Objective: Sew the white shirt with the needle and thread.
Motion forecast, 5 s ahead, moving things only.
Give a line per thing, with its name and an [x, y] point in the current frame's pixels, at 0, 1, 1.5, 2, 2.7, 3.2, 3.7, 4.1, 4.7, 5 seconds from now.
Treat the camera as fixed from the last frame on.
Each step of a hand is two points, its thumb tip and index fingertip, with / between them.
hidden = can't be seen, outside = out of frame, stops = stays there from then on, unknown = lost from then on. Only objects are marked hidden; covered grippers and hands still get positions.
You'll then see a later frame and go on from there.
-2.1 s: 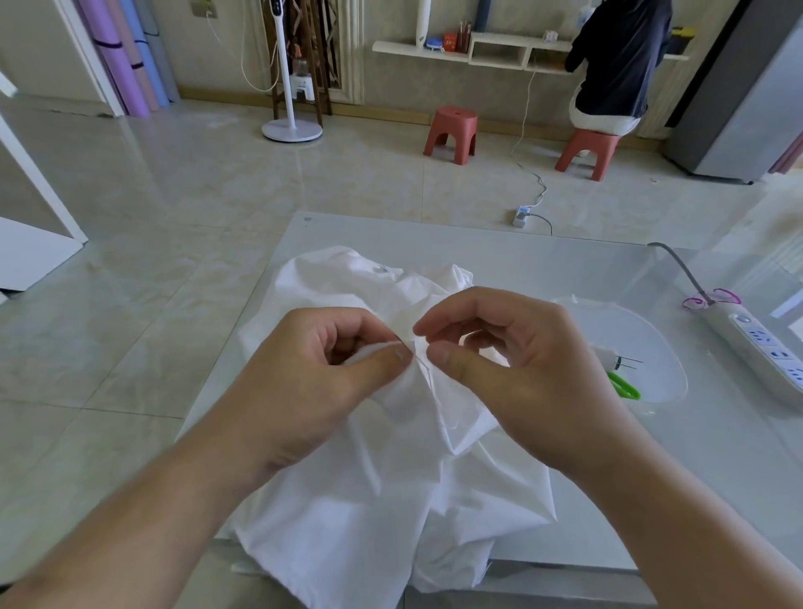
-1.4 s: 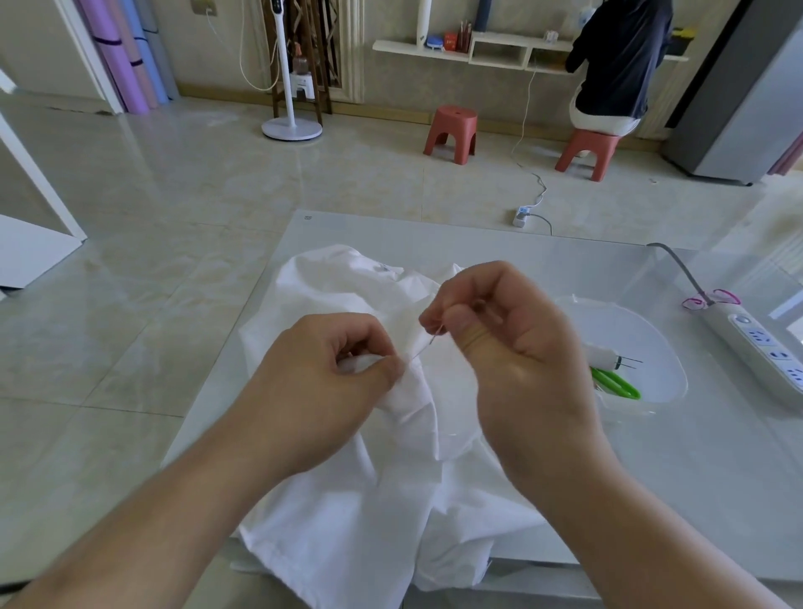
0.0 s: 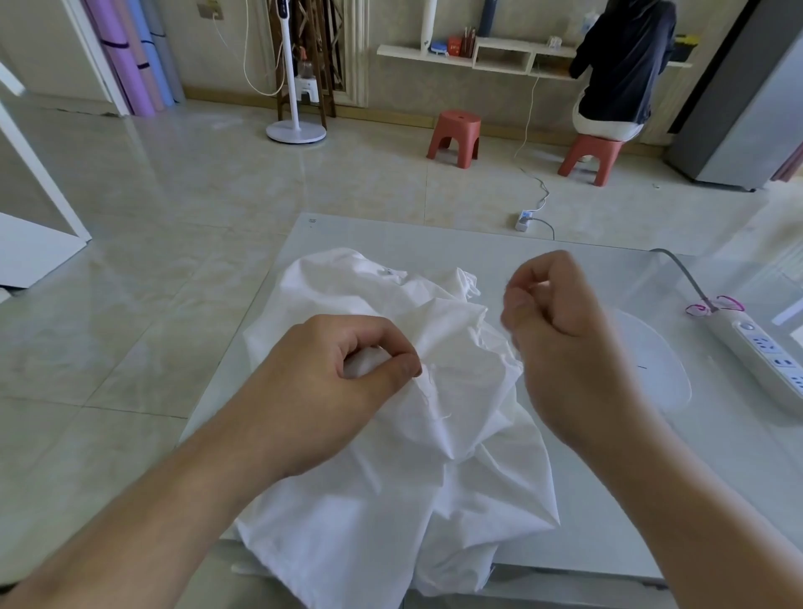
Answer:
sewing needle with white thread: [507, 301] hidden hidden hidden hidden hidden hidden hidden [475, 350] [476, 349]
left hand: [416, 359]/[422, 372] [412, 360]/[415, 377] [412, 360]/[415, 377] [409, 359]/[412, 377] [411, 357]/[414, 376] [406, 355]/[407, 374] [390, 346]/[408, 338] [406, 356]/[420, 329] [404, 367]/[403, 365] [402, 359]/[408, 370]
right hand: [516, 295]/[514, 304] [422, 371]/[436, 390] [426, 365]/[423, 365] [460, 355]/[451, 351] [418, 369]/[422, 376] [490, 349]/[492, 369] [503, 392]/[525, 391] [426, 370]/[416, 333] [438, 354]/[447, 376] [432, 361]/[449, 377]

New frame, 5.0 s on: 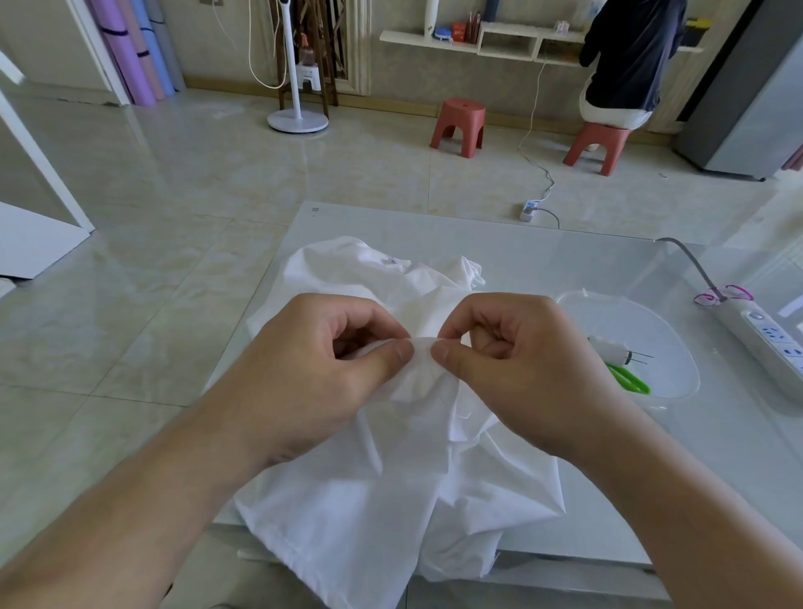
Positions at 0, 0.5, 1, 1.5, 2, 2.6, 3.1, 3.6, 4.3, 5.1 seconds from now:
sewing needle with white thread: [483, 335] [485, 333] [461, 328] [435, 322] [426, 352] stops
left hand: [408, 345]/[414, 356] [401, 338]/[410, 346] [403, 336]/[409, 345] [404, 333]/[410, 342] [406, 337]/[416, 346] [408, 340]/[418, 355] [409, 343]/[419, 359] [413, 347]/[418, 363] [413, 345]/[414, 362] [429, 347]/[420, 359]
right hand: [438, 348]/[455, 364] [434, 352]/[452, 371] [491, 316]/[445, 319] [447, 331]/[447, 354] [431, 368]/[447, 390] [446, 357]/[456, 376] [450, 364]/[459, 380] [443, 363]/[457, 380] [444, 366]/[457, 379] [435, 366]/[439, 378]

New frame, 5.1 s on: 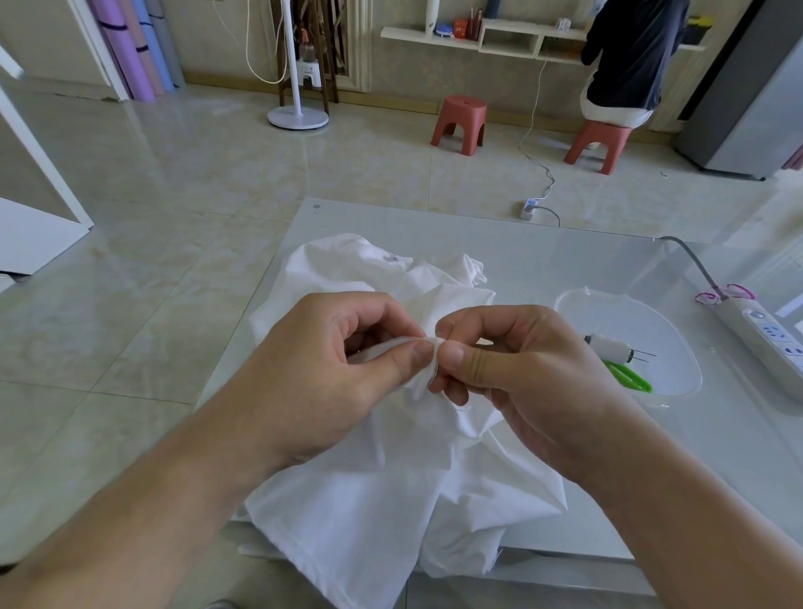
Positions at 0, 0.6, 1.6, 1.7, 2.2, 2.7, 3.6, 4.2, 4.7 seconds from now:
sewing needle with white thread: [433, 352] [428, 341] [430, 336] [426, 335] [439, 331] [472, 305] [527, 289] hidden hidden
left hand: [434, 344]/[425, 356] [427, 336]/[422, 342] [416, 330]/[419, 344] [415, 326]/[417, 342] [406, 336]/[405, 352] [403, 335]/[401, 348] [413, 333]/[416, 357] [418, 334]/[418, 351] [418, 335]/[421, 352]
right hand: [440, 363]/[443, 375] [453, 359]/[443, 352] [445, 344]/[437, 331] [442, 345]/[434, 312] [454, 327]/[455, 318] [490, 309]/[489, 320] [543, 295]/[533, 310] [460, 347]/[469, 361] [439, 347]/[438, 349]

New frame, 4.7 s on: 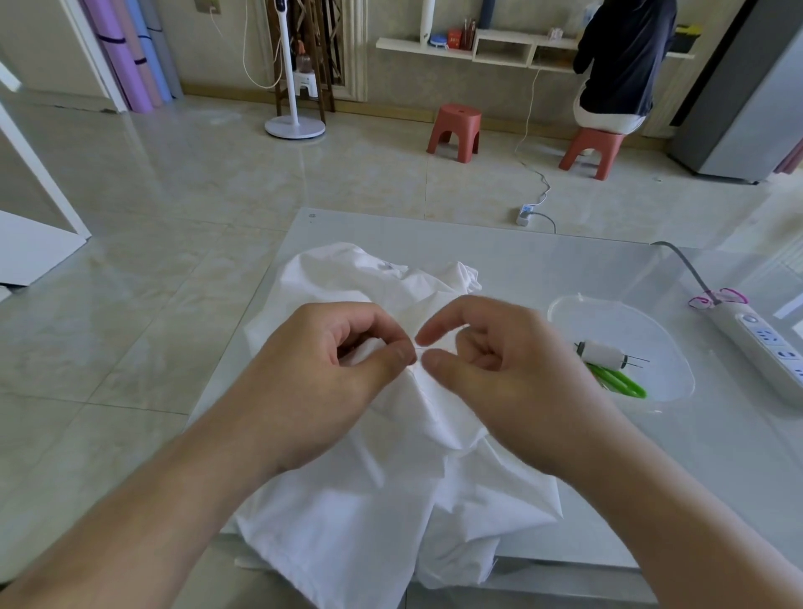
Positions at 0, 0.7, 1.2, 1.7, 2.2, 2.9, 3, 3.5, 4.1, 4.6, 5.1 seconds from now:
left hand: [409, 344]/[413, 362] [404, 339]/[407, 356] [407, 345]/[410, 363] [401, 340]/[404, 360] [404, 345]/[407, 361] [405, 346]/[408, 361] [405, 346]/[405, 361] [402, 344]/[406, 359] [401, 343]/[401, 358] [389, 337]/[407, 332] [400, 343]/[413, 321]
right hand: [431, 356]/[430, 358] [510, 358]/[498, 371] [423, 356]/[437, 376] [468, 360]/[465, 363] [446, 355]/[456, 374] [415, 363]/[429, 384] [428, 359]/[446, 379] [443, 363]/[436, 350] [467, 365]/[464, 382] [475, 369]/[471, 381] [454, 345]/[440, 322]

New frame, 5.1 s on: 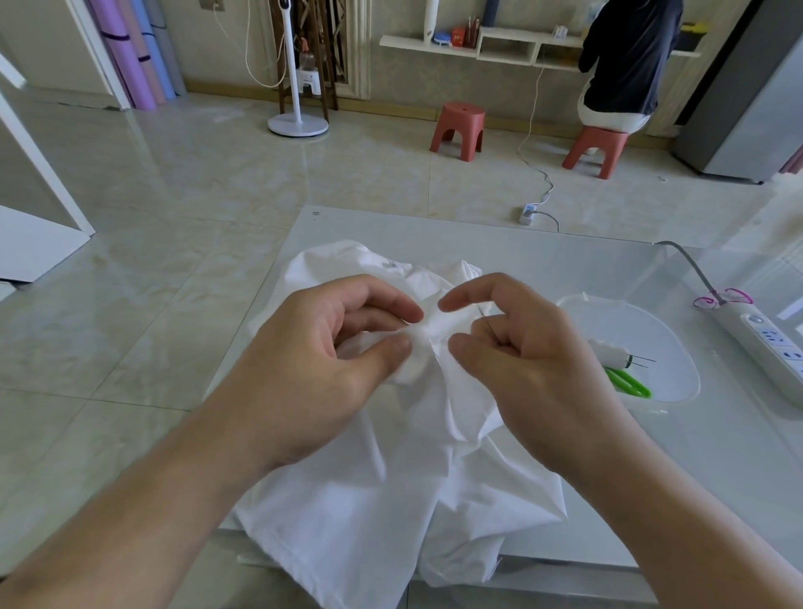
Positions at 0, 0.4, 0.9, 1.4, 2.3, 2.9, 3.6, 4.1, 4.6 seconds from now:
sewing needle with white thread: [486, 321] [475, 343] [477, 335] [477, 301] [435, 324] [433, 349] [430, 352] [436, 347] [437, 351]
left hand: [406, 341]/[419, 319] [411, 354]/[421, 334] [405, 346]/[411, 351] [407, 338]/[410, 345] [414, 337]/[414, 339] [402, 340]/[415, 349] [412, 342]/[429, 343] stops
right hand: [460, 344]/[446, 320] [428, 353]/[440, 360] [440, 348]/[444, 344] [487, 327]/[460, 351] [440, 337]/[464, 355] [445, 358]/[468, 376] [445, 358]/[472, 372] [454, 356]/[475, 370] [454, 357]/[477, 371]

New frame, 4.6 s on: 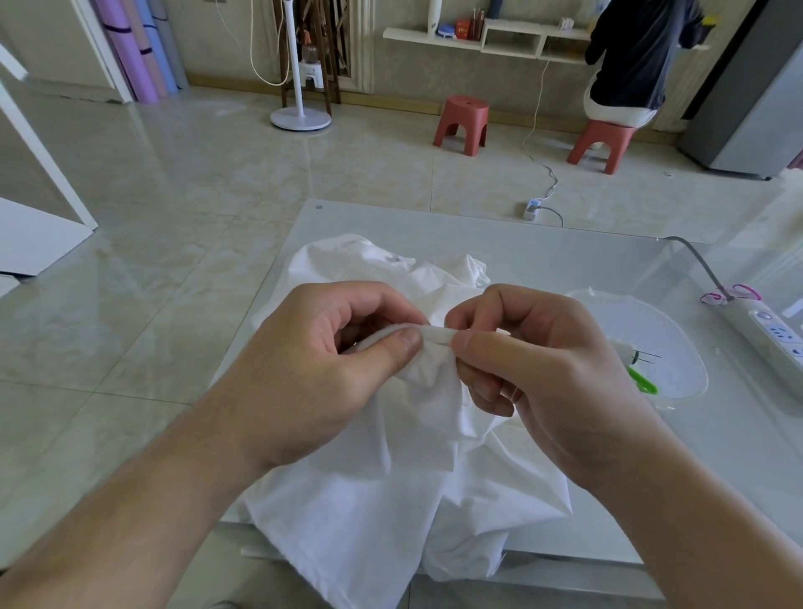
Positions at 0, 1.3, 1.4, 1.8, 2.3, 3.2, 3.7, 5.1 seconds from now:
left hand: [418, 335]/[435, 339] [417, 334]/[431, 340] [417, 335]/[427, 345] [416, 337]/[423, 349] [418, 331]/[422, 345] [425, 344]/[432, 352] [428, 341]/[433, 349] [423, 340]/[423, 348]
right hand: [461, 351]/[484, 364] [454, 352]/[485, 367] [456, 353]/[486, 367] [449, 350]/[483, 365] [453, 355]/[476, 364] [446, 354]/[465, 365] [435, 352]/[452, 370] [446, 342]/[436, 321]

